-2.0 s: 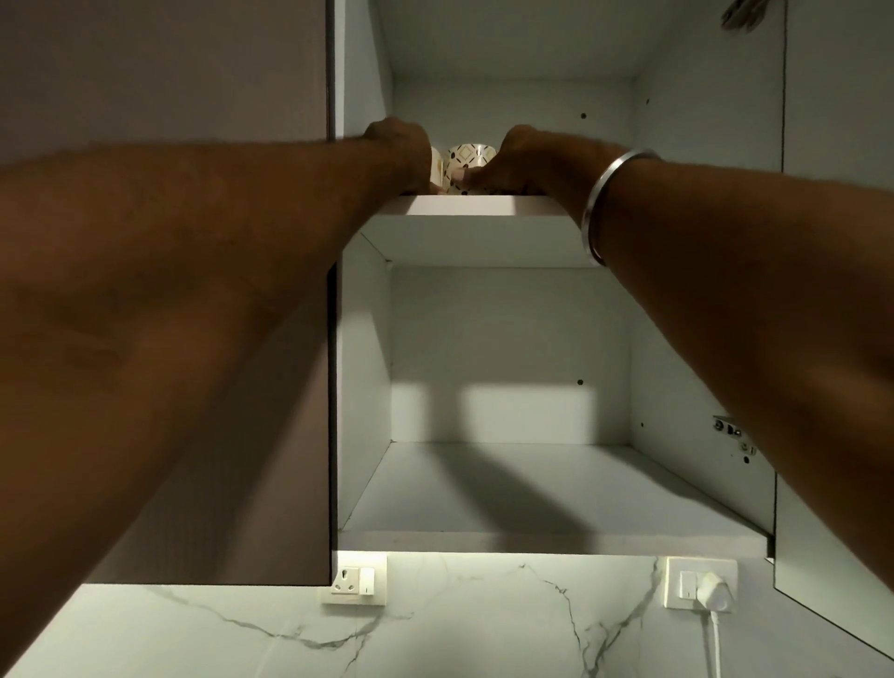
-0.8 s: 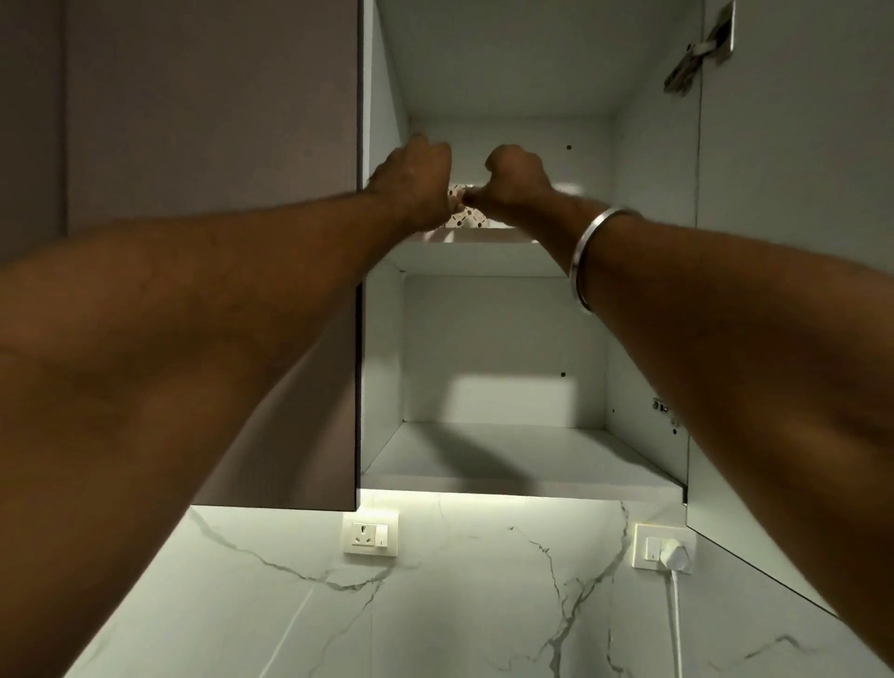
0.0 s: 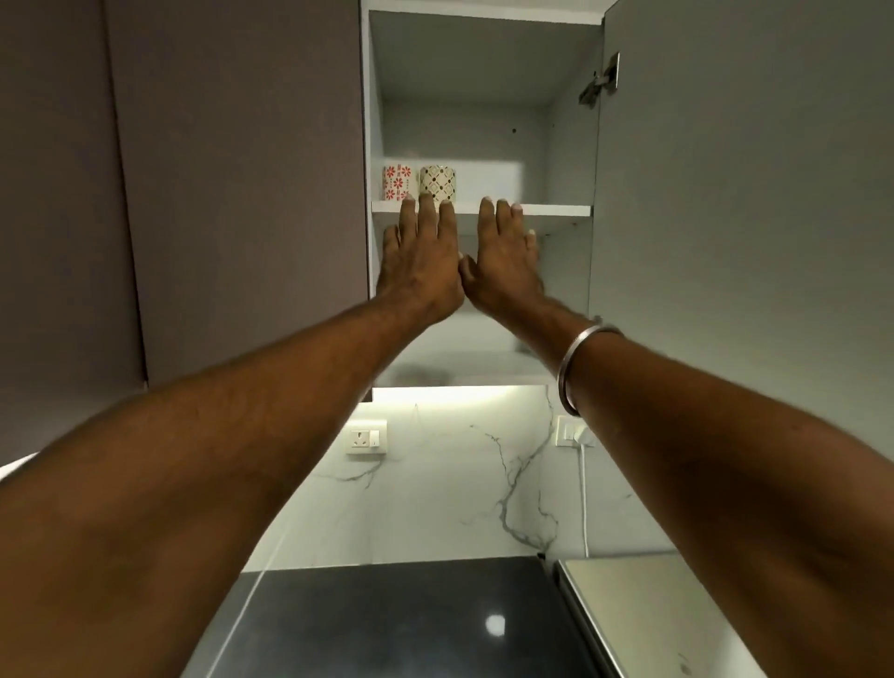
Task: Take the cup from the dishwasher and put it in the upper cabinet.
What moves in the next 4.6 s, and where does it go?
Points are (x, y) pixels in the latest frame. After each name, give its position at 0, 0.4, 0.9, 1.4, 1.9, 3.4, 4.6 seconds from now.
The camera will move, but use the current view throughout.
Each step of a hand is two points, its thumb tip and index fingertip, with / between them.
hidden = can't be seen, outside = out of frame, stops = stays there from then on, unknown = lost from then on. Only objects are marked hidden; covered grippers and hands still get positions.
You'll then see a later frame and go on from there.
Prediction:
left hand: (462, 261)/(443, 199) (509, 335)/(483, 261) (602, 540)/(567, 455) outside outside outside outside
right hand: (458, 253)/(491, 201) (504, 325)/(539, 264) (604, 523)/(618, 437) outside outside outside outside

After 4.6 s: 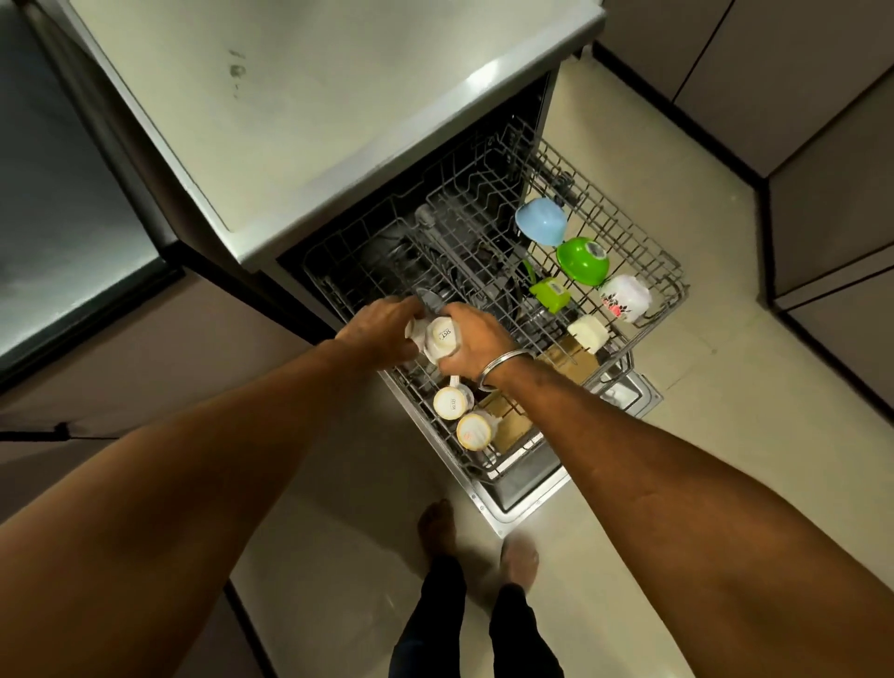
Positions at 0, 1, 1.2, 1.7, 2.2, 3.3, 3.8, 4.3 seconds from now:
white cup with orange motif: (416, 331) outside hidden hidden hidden hidden hidden hidden
plain white cup: (443, 338) outside hidden hidden hidden hidden hidden hidden
left hand: (416, 347)/(420, 315) outside unknown
right hand: (441, 363)/(441, 318) outside unknown

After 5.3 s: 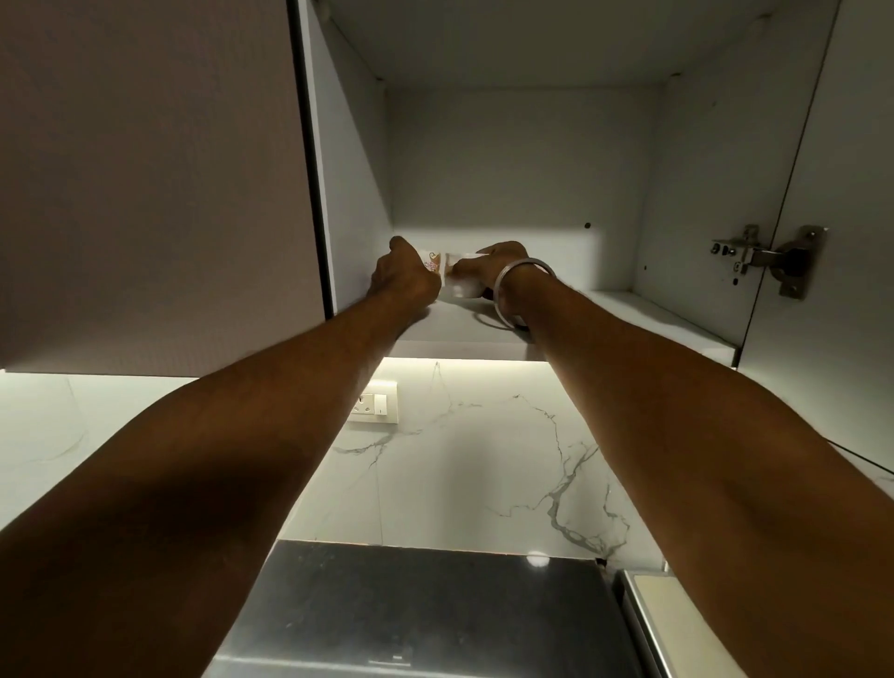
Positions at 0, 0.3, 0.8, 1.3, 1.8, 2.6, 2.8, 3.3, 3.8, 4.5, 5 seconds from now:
white cup with orange motif: (429, 266) (432, 274) (427, 273) (418, 282) stops
left hand: (434, 275)/(405, 256) (437, 278)/(407, 264) (426, 289)/(396, 263) (435, 289)/(397, 268) (457, 338)/(421, 294) outside outside unknown
right hand: (444, 278)/(470, 267) (431, 276)/(473, 267) (436, 281)/(474, 260) (443, 297)/(482, 274) (466, 354)/(498, 292) outside outside unknown

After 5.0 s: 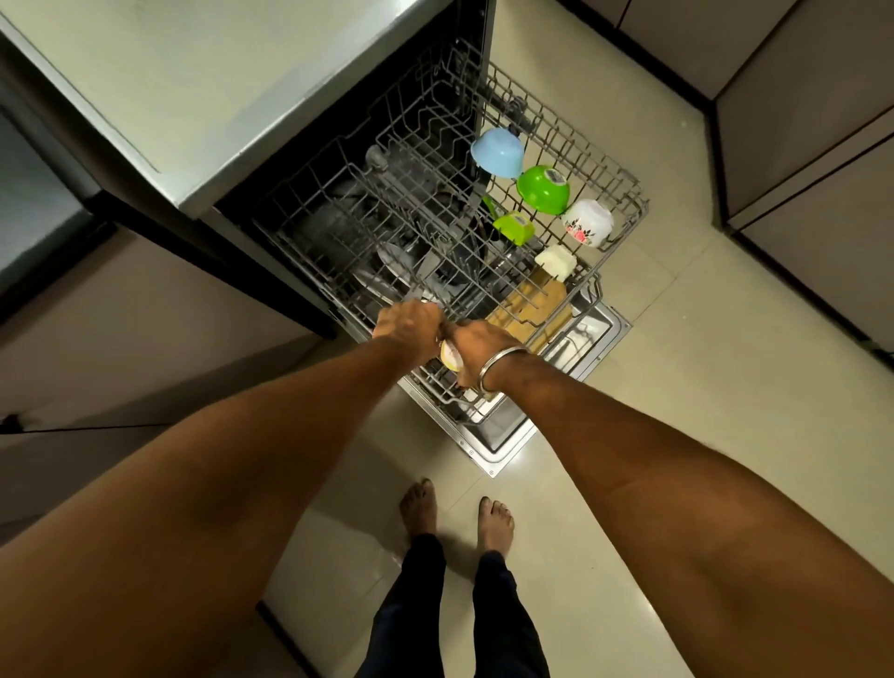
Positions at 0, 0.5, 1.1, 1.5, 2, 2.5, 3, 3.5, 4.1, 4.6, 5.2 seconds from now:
white cup with blue flowers: hidden (403, 305) outside hidden hidden hidden hidden hidden hidden hidden hidden
white cup with brown speckled pattern: (451, 355) (443, 326) outside hidden hidden hidden hidden hidden hidden hidden hidden
left hand: (435, 339)/(437, 323) (409, 328)/(405, 298) outside unknown
right hand: (463, 379)/(447, 337) (438, 355)/(447, 307) outside unknown

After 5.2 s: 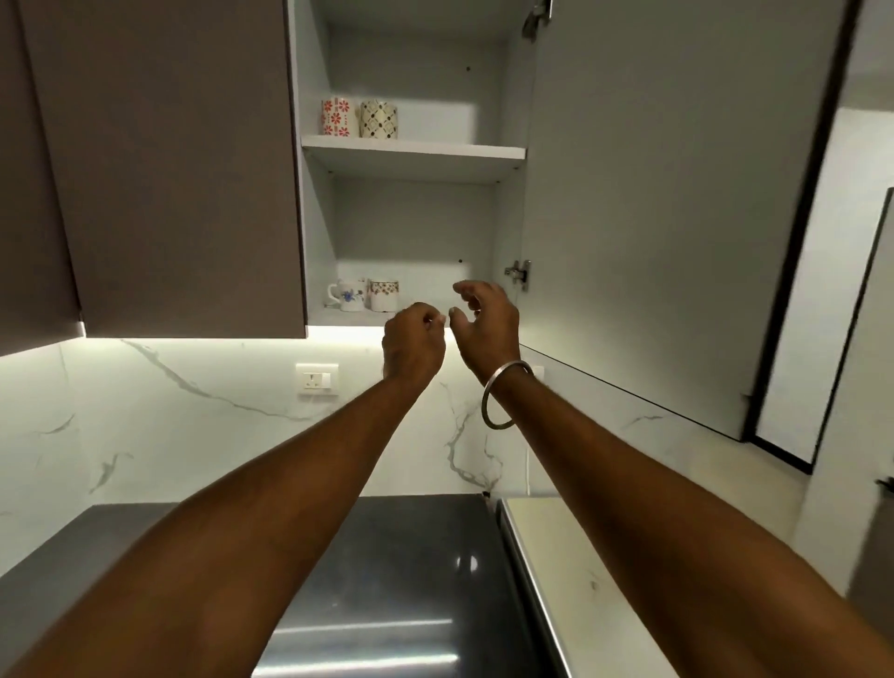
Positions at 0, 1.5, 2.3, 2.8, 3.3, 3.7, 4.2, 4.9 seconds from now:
cabinet door with taped drawing: (668, 196) (595, 184) (465, 169) (453, 188) (452, 196) (454, 208) (450, 214) (388, 219)
left hand: (435, 317)/(435, 319) (597, 411)/(623, 413) (348, 389)/(370, 381) (300, 360)/(322, 364) (293, 342)/(316, 349) (311, 344)/(322, 343) (308, 345)/(319, 344) (195, 337)/(201, 333)
right hand: (455, 314)/(455, 288) (655, 336)/(705, 272) (327, 325)/(352, 277) (289, 319)/(301, 272) (316, 324)/(305, 281) (320, 330)/(316, 287) (318, 327)/(313, 288) (202, 326)/(191, 315)

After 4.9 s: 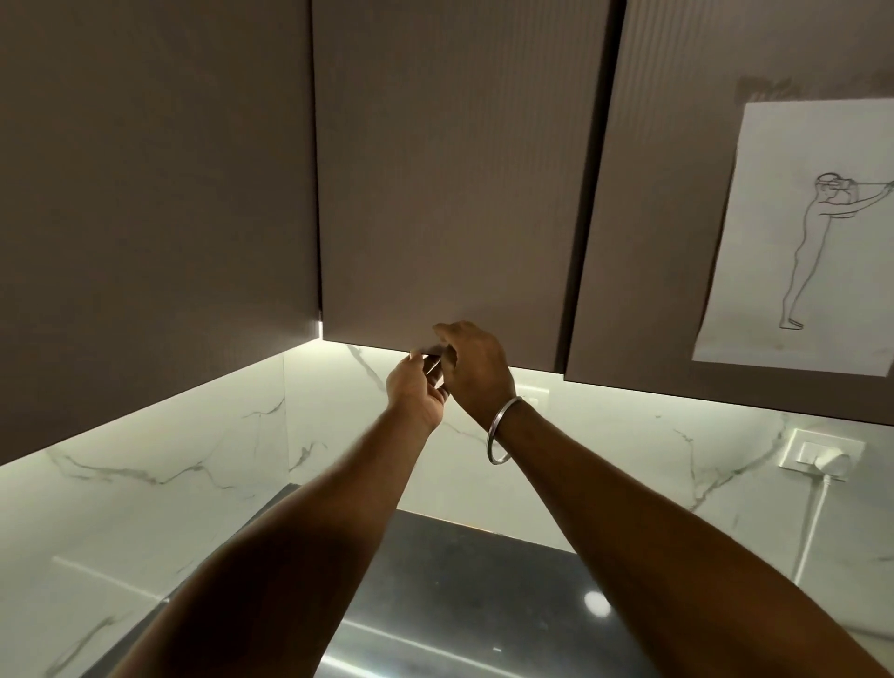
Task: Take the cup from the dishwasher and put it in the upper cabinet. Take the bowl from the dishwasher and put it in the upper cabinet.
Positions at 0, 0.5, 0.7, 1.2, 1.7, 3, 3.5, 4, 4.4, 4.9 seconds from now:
plain brown cabinet door: (454, 179) (454, 179) (454, 179) (448, 195) (426, 165) (778, 115) (880, 68) (822, 305) (822, 305) hidden
left hand: (430, 355)/(437, 350) (361, 345)/(368, 341) (366, 344)/(370, 346) (359, 346)/(363, 341) (323, 372)/(330, 369) (732, 627)/(651, 579) outside/(717, 575) outside unknown
right hand: (450, 346)/(437, 331) (381, 358)/(373, 356) (379, 352)/(381, 357) (390, 343)/(383, 340) (378, 371)/(365, 369) (623, 509)/(604, 548) unknown

